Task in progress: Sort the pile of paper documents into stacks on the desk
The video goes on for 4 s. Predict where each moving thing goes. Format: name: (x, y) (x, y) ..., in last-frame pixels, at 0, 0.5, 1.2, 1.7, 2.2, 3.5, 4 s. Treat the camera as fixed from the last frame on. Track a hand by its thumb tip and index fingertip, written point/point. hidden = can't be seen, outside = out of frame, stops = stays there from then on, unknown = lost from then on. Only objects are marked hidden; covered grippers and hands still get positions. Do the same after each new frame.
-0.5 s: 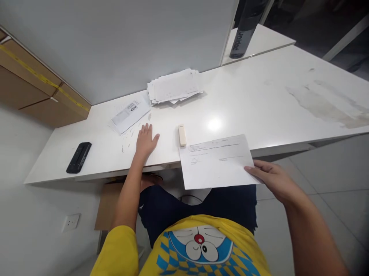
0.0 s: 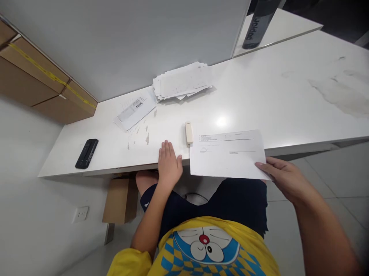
white printed form with signature lines: (228, 155) (224, 146) (224, 149) (194, 115) (167, 84) (163, 83) (163, 83)
white papers with dark printed logo: (136, 111) (136, 111) (136, 111) (136, 111) (136, 111) (161, 118) hidden
left hand: (181, 159)/(172, 142) (188, 159)/(197, 137) (187, 159)/(197, 144) (190, 159)/(198, 141) (193, 162)/(197, 142) (168, 130)/(167, 132) (146, 139)/(143, 134)
right hand: (253, 163)/(251, 160) (247, 155)/(245, 152) (246, 156)/(245, 151) unknown

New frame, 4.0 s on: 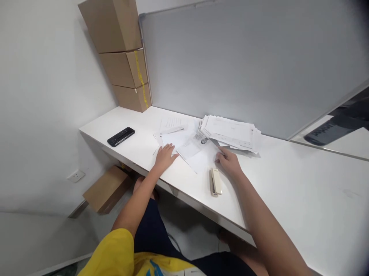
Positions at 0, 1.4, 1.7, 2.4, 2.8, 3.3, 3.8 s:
white papers with dark printed logo: hidden (196, 144) (201, 147) (203, 143) (207, 144) (236, 145) (237, 217)

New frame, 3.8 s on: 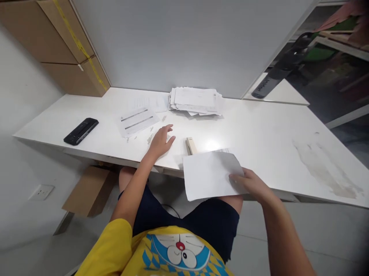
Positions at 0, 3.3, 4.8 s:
white papers with dark printed logo: (212, 175) (197, 100) (197, 100)
white forms with black bars and tables: (138, 120) (143, 123) (182, 129)
left hand: (176, 140)/(176, 130) (152, 135)/(151, 125) (132, 135)/(124, 127)
right hand: (230, 177)/(228, 175) (221, 126)/(222, 123) (196, 127)/(195, 119)

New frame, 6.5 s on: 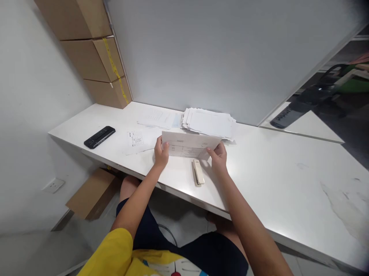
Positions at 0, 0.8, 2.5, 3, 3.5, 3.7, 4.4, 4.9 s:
white forms with black bars and tables: (190, 145) (211, 204) hidden (206, 126) (214, 125) stops
white papers with small printed table: (140, 142) (140, 142) (140, 142) (140, 142) (147, 145) (151, 155) (186, 147) (195, 135)
left hand: (168, 142)/(167, 137) (203, 175)/(208, 172) (204, 188)/(209, 169) (208, 190)/(212, 169) (152, 153)/(148, 146) (155, 166)/(154, 160) (185, 163)/(186, 163) (178, 149)/(172, 138)
right hand: (206, 148)/(208, 144) (233, 198)/(227, 191) unknown

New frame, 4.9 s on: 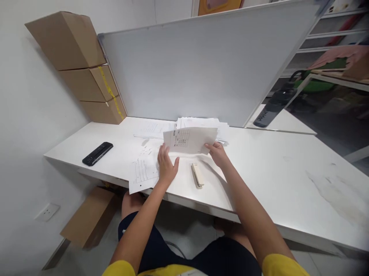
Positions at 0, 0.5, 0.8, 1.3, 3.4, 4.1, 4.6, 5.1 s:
white papers with small printed table: (189, 140) (193, 138) (206, 200) (224, 198) (207, 129) stops
white sheet with lines of text: (144, 172) (144, 172) (144, 172) (144, 172) (135, 178) (162, 132) (161, 129) (157, 131)
left hand: (176, 155)/(169, 146) (173, 154)/(165, 144) (175, 155)/(173, 147) (188, 166)/(192, 163) (137, 188)/(146, 178) (164, 135)/(162, 130) (164, 135)/(164, 132) (158, 134)/(159, 128)
right hand: (203, 145)/(202, 142) (208, 145)/(206, 143) (228, 191)/(220, 185) (249, 198)/(240, 190) (227, 148)/(225, 147) (226, 148)/(225, 147) (224, 149)/(223, 148) (224, 149)/(222, 148)

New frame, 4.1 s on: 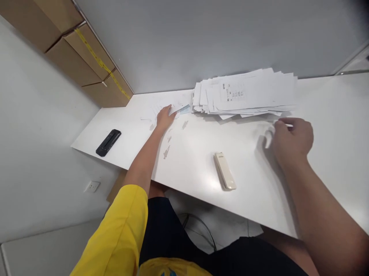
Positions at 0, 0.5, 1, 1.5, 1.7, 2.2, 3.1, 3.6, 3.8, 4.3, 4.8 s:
white sheet with lines of text: (168, 110) (165, 107) (161, 110) (149, 135) (160, 165) (169, 152) (174, 148) (164, 156) (165, 158) (208, 190) (273, 237)
left hand: (175, 112)/(171, 105) (174, 112)/(174, 107) (166, 112)/(166, 103) (170, 141)/(168, 128) (185, 168)/(190, 160) (186, 164)/(195, 153) (186, 156)/(179, 141) (145, 156)/(147, 150) (149, 155)/(154, 152) (156, 155)/(175, 152) (202, 166)/(201, 155)
right hand: (277, 124)/(275, 121) (273, 126)/(271, 123) (272, 127)/(269, 124) (257, 128)/(250, 132) (228, 142)/(211, 147) (199, 142)/(199, 134) (203, 142)/(202, 136) (201, 143)/(202, 132) (203, 140)/(202, 129) (260, 177)/(260, 160) (317, 218)/(311, 204)

